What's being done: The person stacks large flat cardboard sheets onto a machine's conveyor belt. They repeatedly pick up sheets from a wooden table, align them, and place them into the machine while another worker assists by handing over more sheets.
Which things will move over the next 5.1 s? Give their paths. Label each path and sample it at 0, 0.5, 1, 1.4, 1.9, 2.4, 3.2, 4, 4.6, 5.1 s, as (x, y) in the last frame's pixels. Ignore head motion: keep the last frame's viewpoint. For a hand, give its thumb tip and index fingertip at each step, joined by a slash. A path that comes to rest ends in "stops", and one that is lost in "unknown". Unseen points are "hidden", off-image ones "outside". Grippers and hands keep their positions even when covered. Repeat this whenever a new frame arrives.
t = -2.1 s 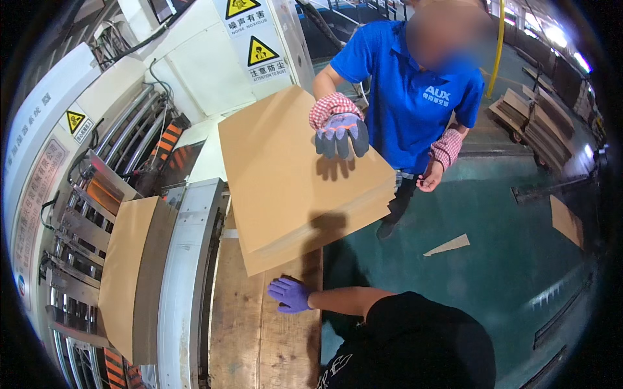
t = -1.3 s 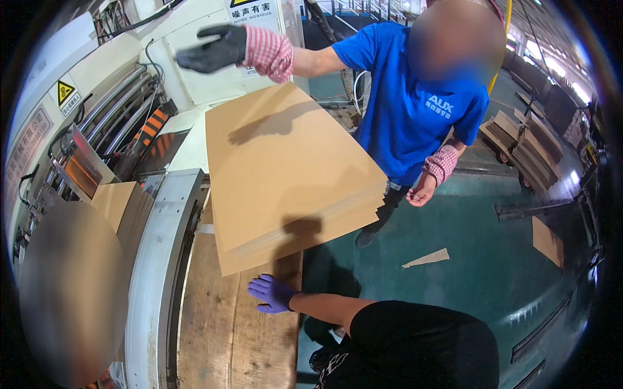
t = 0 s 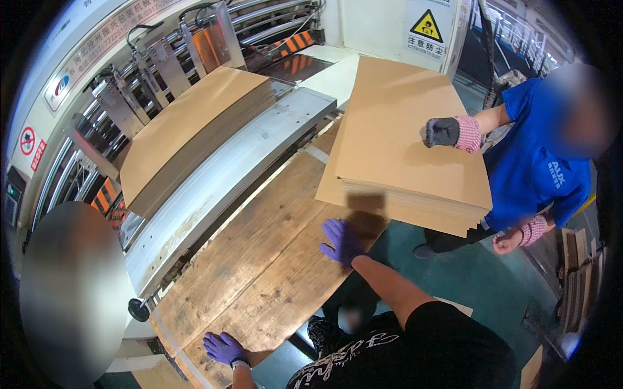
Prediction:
stack of brown cardboard sheets: (407, 136) (407, 136) (407, 136) (407, 136) (420, 136) (414, 129) (355, 295) (280, 371) (193, 312) (193, 244)
left hand: (221, 335)/(206, 335) (222, 334)/(206, 334) (219, 326)/(208, 328) (278, 219)/(276, 209) (329, 169)/(335, 170) (315, 167)/(317, 169) (216, 292)/(221, 286) (179, 377)/(177, 363) (134, 383)/(123, 370) (116, 349)/(114, 336)
right hand: (323, 246)/(326, 227) (324, 245)/(327, 226) (323, 242)/(325, 227) (459, 218)/(460, 206) (480, 198)/(475, 203) (484, 207)/(480, 203) (407, 383)/(405, 368) outside outside (455, 276)/(464, 266)

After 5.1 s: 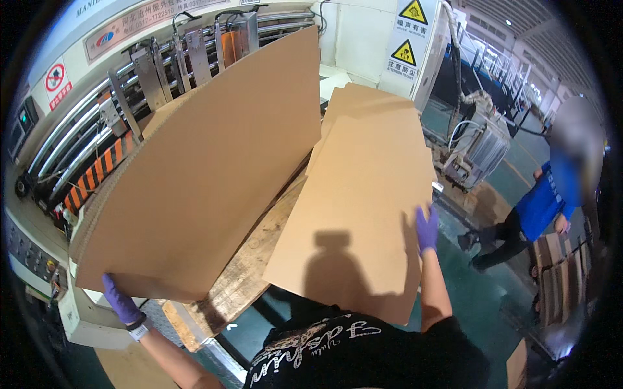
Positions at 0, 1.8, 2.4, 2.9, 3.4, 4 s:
stack of brown cardboard sheets: (214, 175) (195, 204) (208, 190) (216, 182) (205, 140) (214, 120)
left hand: (104, 277)/(105, 266) (126, 268)/(96, 266) (140, 304)/(124, 292) (156, 359)/(142, 356) (45, 276)/(36, 270) (106, 172)/(110, 181)
right hand: (418, 209)/(425, 205) (212, 151)/(223, 142) (296, 181)/(293, 183) (295, 205)/(287, 214) (273, 191)/(250, 195) (268, 126)/(259, 128)

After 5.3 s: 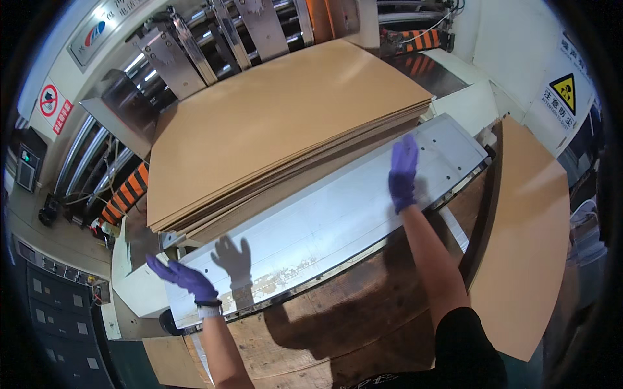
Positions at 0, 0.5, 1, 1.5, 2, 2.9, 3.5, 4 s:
left hand: (166, 260)/(146, 253) (197, 205)/(181, 194) (206, 218)/(184, 209) outside outside outside (248, 379)/(229, 376) (244, 377)/(226, 374)
right hand: (395, 145)/(402, 135) (384, 94)/(390, 79) (383, 113)/(394, 99) (294, 351)/(291, 348) outside/(255, 385) (307, 378)/(314, 364) (368, 363)/(383, 348) (368, 365)/(384, 351)

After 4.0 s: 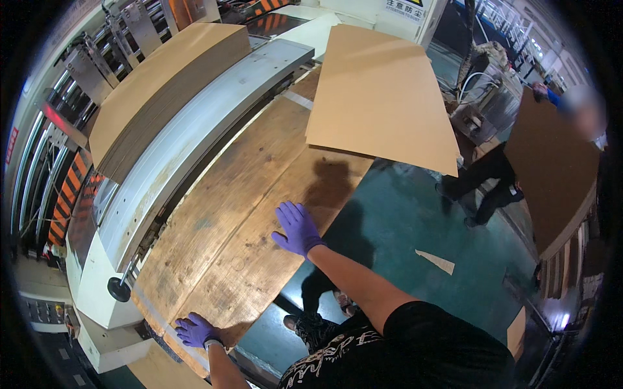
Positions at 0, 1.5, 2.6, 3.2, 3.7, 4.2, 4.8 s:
left hand: (191, 314)/(177, 322) (190, 314)/(177, 321) (192, 312)/(177, 318) (192, 312)/(176, 319) (192, 312)/(178, 318) (178, 296)/(186, 287) (272, 125)/(265, 121)
right hand: (275, 233)/(280, 210) (275, 233)/(280, 209) (274, 233)/(279, 211) (273, 233)/(277, 211) (274, 233)/(278, 210) (274, 227)/(275, 211) (469, 162)/(471, 157)

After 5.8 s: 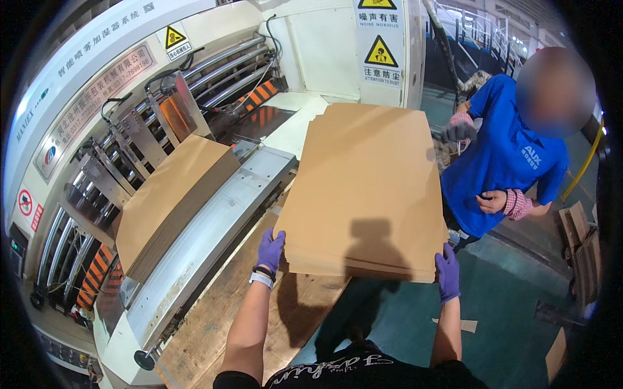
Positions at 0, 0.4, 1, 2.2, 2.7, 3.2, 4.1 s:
stack of brown cardboard sheets: (365, 185) (345, 244) (330, 289) (227, 337) (157, 333) (180, 282) (122, 215)
left hand: (283, 233)/(277, 229) (245, 293)/(245, 286) (224, 345)/(233, 335) (215, 376)/(220, 370) outside (157, 383)/(145, 376) (53, 277)/(57, 274)
right hand: (437, 256)/(444, 243) (414, 338)/(420, 325) (404, 351)/(395, 345) outside (141, 381)/(117, 354) (267, 286)/(265, 289) (212, 221)/(198, 219)

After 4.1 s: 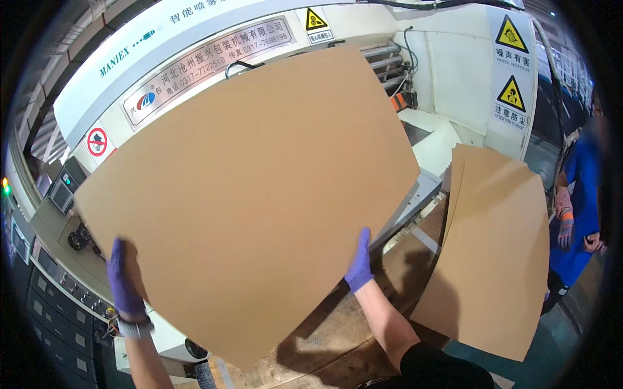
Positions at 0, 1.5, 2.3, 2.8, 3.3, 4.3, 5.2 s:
stack of brown cardboard sheets: (253, 194) (299, 183) (294, 180) stops
stack of brown cardboard sheets: (492, 248) (492, 248) (490, 256) (490, 244) (490, 240) (485, 272) (466, 306)
left hand: (117, 245)/(126, 243) (233, 242)/(224, 234) (377, 333)/(378, 318) (418, 288)/(411, 278) (425, 275)/(420, 268) (398, 315)/(404, 309) (376, 345)/(376, 334)
right hand: (367, 230)/(344, 223) (350, 171)/(363, 164) (538, 327)/(544, 323) (543, 310)/(544, 306) (532, 295)/(534, 292) (525, 339)/(522, 330) (511, 372)/(498, 364)

